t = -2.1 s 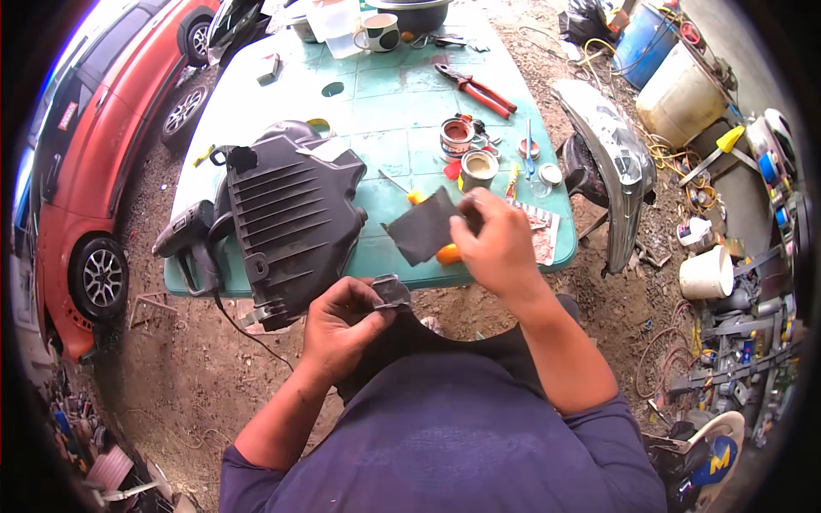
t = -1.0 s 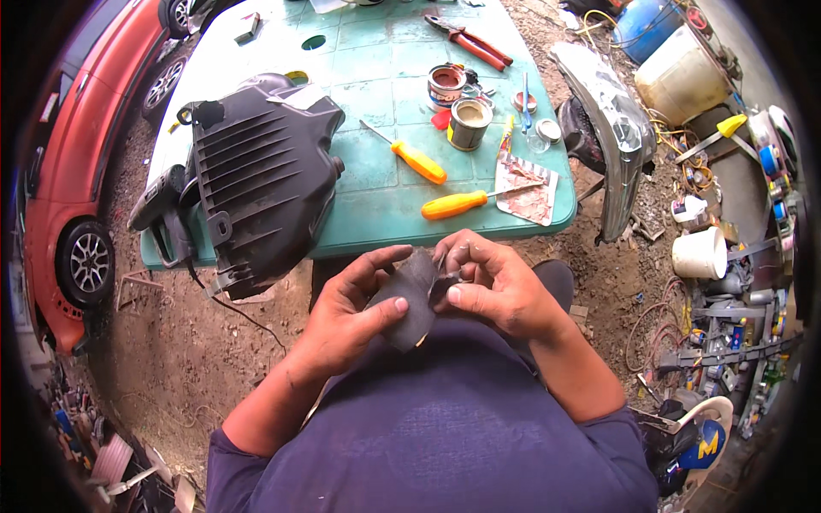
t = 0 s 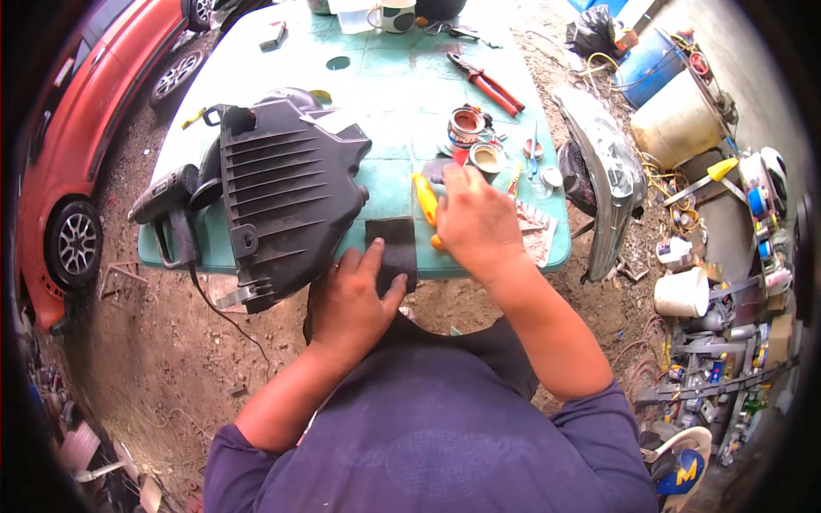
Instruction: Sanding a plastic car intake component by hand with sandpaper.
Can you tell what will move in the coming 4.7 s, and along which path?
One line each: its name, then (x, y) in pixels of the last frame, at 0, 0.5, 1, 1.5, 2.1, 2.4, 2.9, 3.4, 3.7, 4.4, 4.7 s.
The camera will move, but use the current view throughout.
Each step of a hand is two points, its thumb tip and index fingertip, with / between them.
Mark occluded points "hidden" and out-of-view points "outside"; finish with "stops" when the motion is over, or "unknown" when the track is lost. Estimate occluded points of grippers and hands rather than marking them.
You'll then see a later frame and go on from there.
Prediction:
small black plastic piece: (436, 171) (451, 203) (469, 242) (443, 257) (443, 276) (445, 279) (456, 281) (469, 294) (468, 296) (448, 300) (451, 302)
short yellow-handled screwdriver: (423, 192) (416, 189) (398, 186) stops
left hand: (396, 283)/(377, 245) (402, 278)/(388, 235) (404, 280)/(397, 234) (402, 280)/(395, 233) unknown
right hand: (444, 206)/(450, 176) (430, 177)/(424, 165) (488, 234)/(475, 220) (458, 273)/(445, 234) (450, 287)/(457, 252) (461, 281)/(456, 255) (473, 275)/(452, 262) (486, 277)/(453, 270) (483, 283)/(454, 279) (454, 310)/(453, 266) (456, 307)/(452, 277)

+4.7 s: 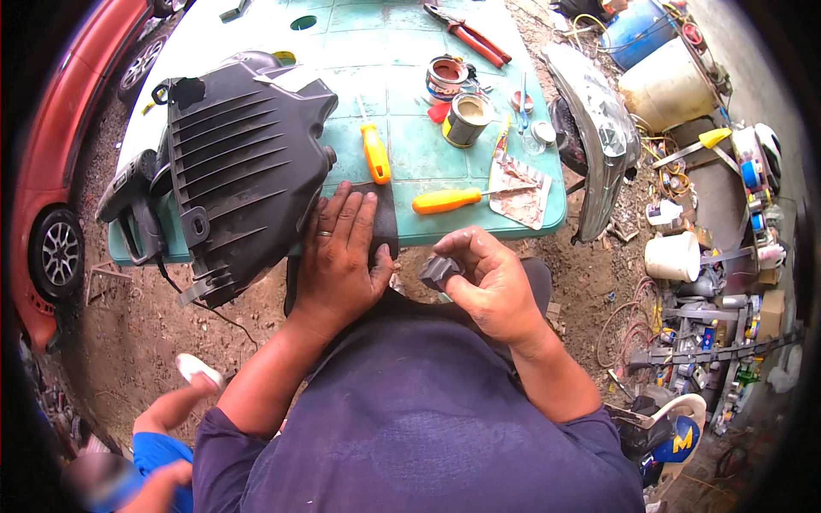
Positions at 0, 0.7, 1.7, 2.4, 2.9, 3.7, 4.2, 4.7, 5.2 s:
dark sandpaper sheet: (384, 218) (390, 217) (390, 215) (390, 216) (395, 210) (390, 212) (399, 220) (408, 219) (408, 215)
small black plastic piece: (439, 272) (439, 220) (407, 196) (396, 189) (414, 205) (405, 197) (457, 221) (447, 211) (433, 205)
right hand: (444, 278)/(438, 244) (437, 225)/(435, 197) (401, 195)/(401, 177) (399, 190)/(393, 173) (405, 200)/(401, 183) (404, 199)/(400, 180) (464, 214)/(450, 196) (442, 208)/(441, 184) (426, 200)/(422, 180)

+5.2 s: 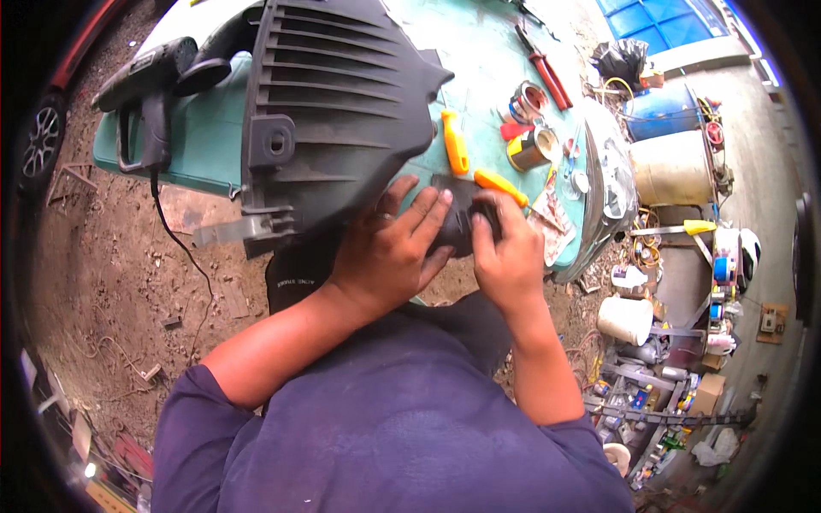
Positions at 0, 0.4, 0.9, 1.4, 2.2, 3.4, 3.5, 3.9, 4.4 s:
small black plastic piece: (484, 215) (481, 199) (488, 240) (477, 203) (473, 269) (503, 233) (494, 243) (489, 242) (485, 242)
right hand: (480, 208)/(481, 188) (480, 205)/(481, 183) (484, 225)/(486, 204) (478, 205)/(480, 185) (482, 259)/(480, 244) (498, 236)/(509, 218) (489, 243)/(501, 225) (482, 237)/(489, 219) (484, 237)/(482, 216)

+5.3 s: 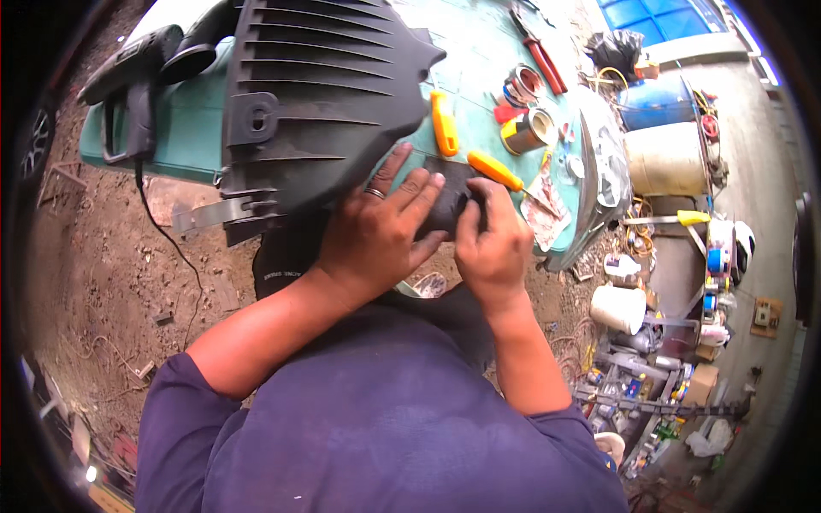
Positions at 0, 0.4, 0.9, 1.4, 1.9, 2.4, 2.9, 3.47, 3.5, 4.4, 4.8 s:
dark sandpaper sheet: (445, 196) (450, 200) (450, 178) stops
small black plastic piece: (473, 203) (475, 237) (518, 258) (531, 264) (526, 287) (528, 279) (515, 281) (503, 276) (502, 276) (498, 268) (511, 236)
left hand: (435, 237)/(437, 183) (437, 238)/(437, 185) (435, 210)/(445, 162) (511, 263)/(505, 257) (517, 283)/(507, 277) (503, 274)/(501, 262) (502, 286)/(495, 287) (484, 294)/(476, 292) (484, 294)/(476, 293) (476, 277)/(477, 256) (430, 237)/(430, 200)
right hand: (472, 210)/(472, 190) (471, 232)/(471, 215) (524, 259)/(529, 233) (528, 270)/(539, 243) (534, 280)/(538, 252) (536, 284)/(538, 251) (525, 287)/(526, 252) (516, 287)/(516, 249) (516, 287)/(515, 248) (505, 277)/(510, 249) (509, 246)/(509, 230)

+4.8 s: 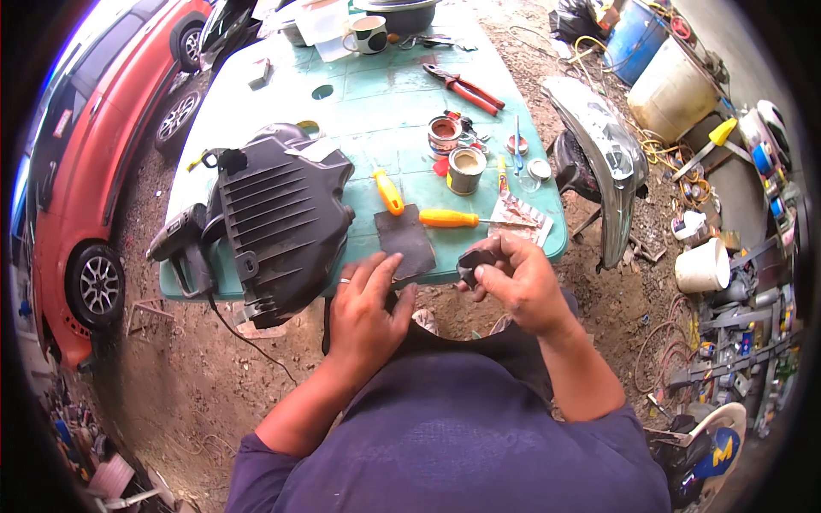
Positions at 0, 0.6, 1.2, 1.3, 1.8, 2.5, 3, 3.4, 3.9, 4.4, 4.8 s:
small black plastic piece: (473, 265) (420, 236) (417, 246) (426, 256) (416, 251) (464, 276) (459, 285) (465, 293) (455, 260) (427, 253) (414, 238)
left hand: (413, 291)/(400, 264) (413, 289)/(408, 271) (410, 290)/(409, 276) (411, 290)/(410, 276) (408, 289)/(407, 275) (412, 292)/(409, 272) (439, 293)/(441, 295) (437, 293)/(441, 306) (405, 284)/(405, 268) (408, 291)/(412, 279) (408, 290)/(413, 279)
right hand: (475, 274)/(470, 261) (424, 247)/(420, 238) (430, 258)/(425, 250) (432, 262)/(427, 256) (423, 252)/(424, 248) (464, 290)/(460, 267) (461, 302)/(465, 271) (476, 310)/(467, 275) (459, 274)/(455, 245) (436, 261)/(424, 238) (432, 253)/(417, 228)

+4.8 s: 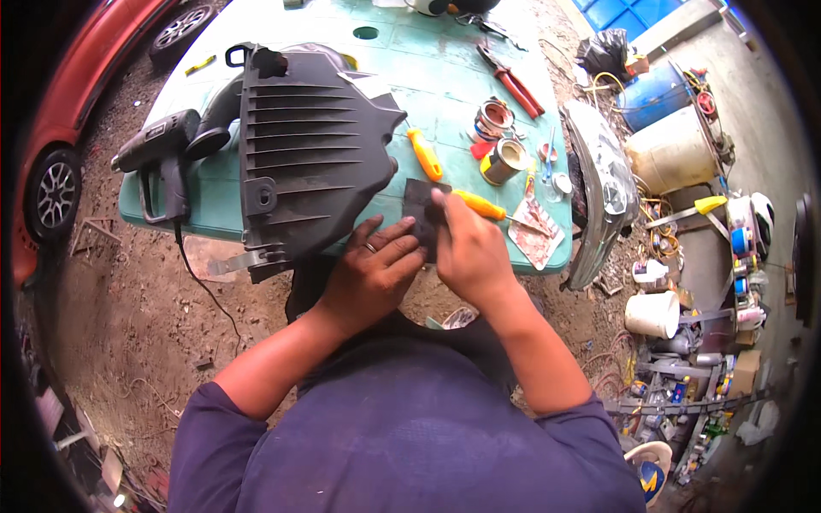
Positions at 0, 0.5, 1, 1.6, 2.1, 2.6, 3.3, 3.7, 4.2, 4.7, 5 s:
small black plastic piece: (435, 213) (451, 238) (494, 272) (486, 290) (463, 283) (451, 277) (448, 286) (439, 282) (440, 288) (439, 287) (432, 292)
left hand: (410, 266)/(420, 256) (411, 265)/(420, 255) (435, 270)/(438, 246) (463, 288)/(462, 297) (447, 280)/(451, 276) (441, 293)/(435, 297) (439, 305)/(438, 295) (426, 296)/(422, 280) (425, 299)/(422, 295) (423, 308)/(427, 304) (413, 297)/(416, 295)
right hand: (450, 233)/(440, 204) (462, 253)/(453, 222) (495, 287)/(500, 252) (489, 306)/(489, 263) (476, 307)/(479, 269) (470, 290)/(462, 264) (460, 308)/(453, 258) (458, 301)/(461, 251) (462, 285)/(446, 261) (461, 282)/(452, 261) (456, 295)/(456, 280)

